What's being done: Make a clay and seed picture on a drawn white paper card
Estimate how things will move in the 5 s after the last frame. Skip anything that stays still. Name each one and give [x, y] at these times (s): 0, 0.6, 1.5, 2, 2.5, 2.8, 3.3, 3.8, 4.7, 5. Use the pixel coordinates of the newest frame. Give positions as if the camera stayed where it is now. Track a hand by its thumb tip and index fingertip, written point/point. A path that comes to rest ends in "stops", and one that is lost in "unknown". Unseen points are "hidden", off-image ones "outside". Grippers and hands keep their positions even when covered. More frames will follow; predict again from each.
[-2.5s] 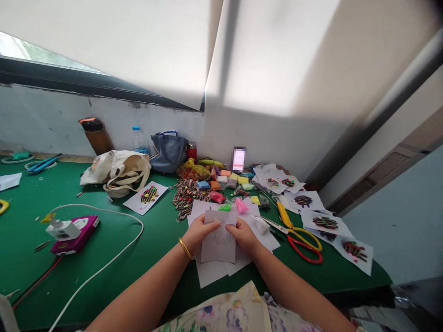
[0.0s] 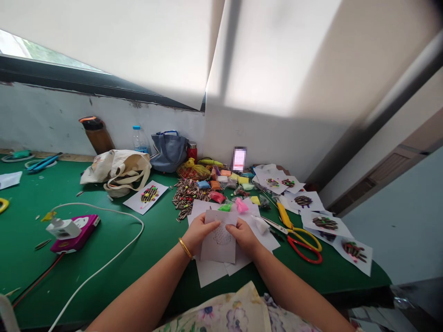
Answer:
thin pink sculpting tool: hidden hidden hidden [239, 209] [225, 220] [223, 220] [222, 220] [223, 218] hidden hidden
left hand: [222, 222]/[219, 218] [219, 219]/[216, 217] [216, 214]/[214, 215] [220, 219]/[218, 217] [222, 223]/[221, 220] [222, 223]/[221, 219] [222, 223]/[221, 220] [221, 222]/[220, 218] [218, 219]/[219, 214] [217, 217]/[217, 213]
right hand: [226, 227]/[221, 222] [224, 227]/[222, 224] [226, 226]/[223, 224] [240, 212]/[239, 213] [230, 221]/[227, 223] [229, 221]/[226, 223] [227, 221]/[225, 223] [230, 218]/[227, 222] [228, 225]/[227, 225] [228, 224]/[228, 224]

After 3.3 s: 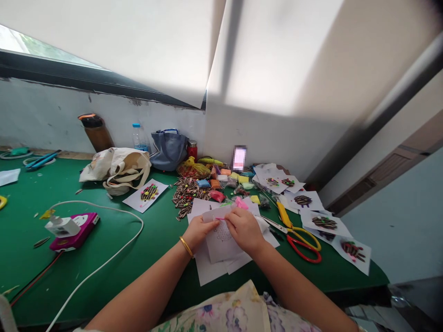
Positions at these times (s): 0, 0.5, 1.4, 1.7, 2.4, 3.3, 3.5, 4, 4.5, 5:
left hand: [223, 222]/[221, 219] [221, 221]/[220, 217] [219, 218]/[219, 213] [217, 216]/[217, 212] [218, 217]/[217, 211] [218, 216]/[217, 212] [217, 215]/[217, 211] [216, 214]/[214, 210] stops

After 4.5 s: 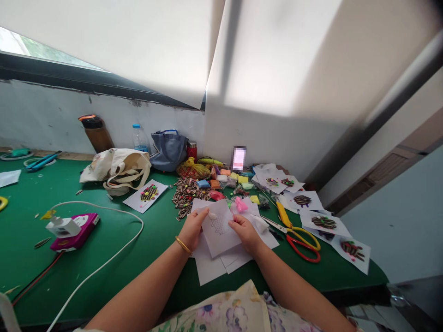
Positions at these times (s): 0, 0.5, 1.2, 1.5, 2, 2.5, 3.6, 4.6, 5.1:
white paper card with drawing: [219, 229] [219, 227] [234, 242] [229, 242] [230, 241] [220, 244] [219, 236] [227, 232] [225, 232]
thin pink sculpting tool: hidden hidden hidden hidden [256, 231] [246, 243] [243, 235] [246, 232] [247, 231]
left hand: [212, 210]/[213, 209] [213, 212]/[213, 210] [205, 205]/[207, 209] [220, 233]/[216, 221] [215, 233]/[217, 224] [215, 232]/[214, 222] [206, 222]/[209, 219] [210, 226]/[215, 221] [209, 223]/[215, 222]
right hand: [228, 222]/[231, 226] [229, 220]/[231, 224] [237, 224]/[238, 229] [234, 219]/[226, 217] [254, 234]/[248, 237] [246, 242]/[239, 245] [245, 237]/[238, 231] [247, 228]/[243, 224] [249, 218]/[245, 215]

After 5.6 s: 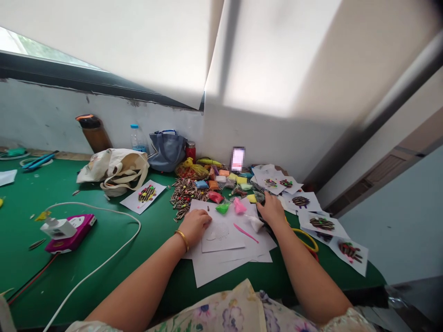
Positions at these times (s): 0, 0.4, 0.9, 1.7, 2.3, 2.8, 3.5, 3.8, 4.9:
small bag of black clay: [260, 196] [228, 222] [229, 225] [229, 229] [233, 224] [240, 220] hidden hidden hidden
left hand: [206, 224]/[213, 222] [216, 219]/[218, 217] [217, 227]/[221, 222] [220, 225]/[222, 226] [218, 220]/[217, 224] [215, 217]/[217, 218] stops
right hand: [258, 202]/[265, 193] [230, 225]/[224, 219] [228, 227]/[226, 221] [226, 229]/[223, 226] [231, 225]/[229, 221] [241, 220]/[238, 216] [238, 224]/[232, 213] [237, 225]/[230, 216] [230, 226]/[223, 219]

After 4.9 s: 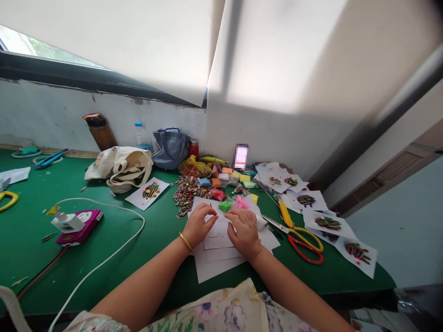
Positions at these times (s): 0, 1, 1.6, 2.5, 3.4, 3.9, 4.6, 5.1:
left hand: [217, 216]/[217, 216] [215, 213]/[214, 218] [213, 218]/[213, 219] [212, 226]/[212, 225] [209, 222]/[214, 222] stops
right hand: [232, 223]/[225, 216] [229, 226]/[223, 216] [228, 227]/[222, 218] [226, 228]/[221, 221] [225, 230]/[219, 226] [222, 236]/[213, 229] stops

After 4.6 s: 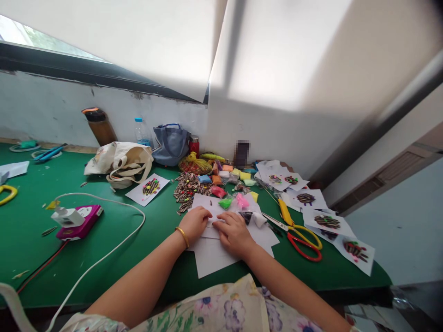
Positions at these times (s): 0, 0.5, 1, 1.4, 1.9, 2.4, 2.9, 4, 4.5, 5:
white paper card with drawing: [215, 229] [215, 229] [215, 229] [220, 227] [225, 224] [228, 222] [220, 229] stops
small bag of pink clay: [242, 201] [242, 201] [242, 201] [242, 201] [242, 201] [241, 197] [229, 208] [223, 219] stops
left hand: [207, 218]/[212, 218] [207, 218]/[212, 218] [206, 215]/[211, 215] [215, 248]/[219, 213] [215, 244]/[219, 212] [215, 244]/[218, 212] [215, 215]/[218, 207] [219, 219]/[216, 219] [219, 216]/[219, 218] [217, 214]/[216, 218]
right hand: [222, 232]/[214, 225] [221, 233]/[212, 226] [228, 227]/[222, 215] [229, 226]/[223, 215] [238, 215]/[232, 210] [239, 198]/[246, 201] [231, 213]/[229, 203] [225, 224]/[219, 217] stops

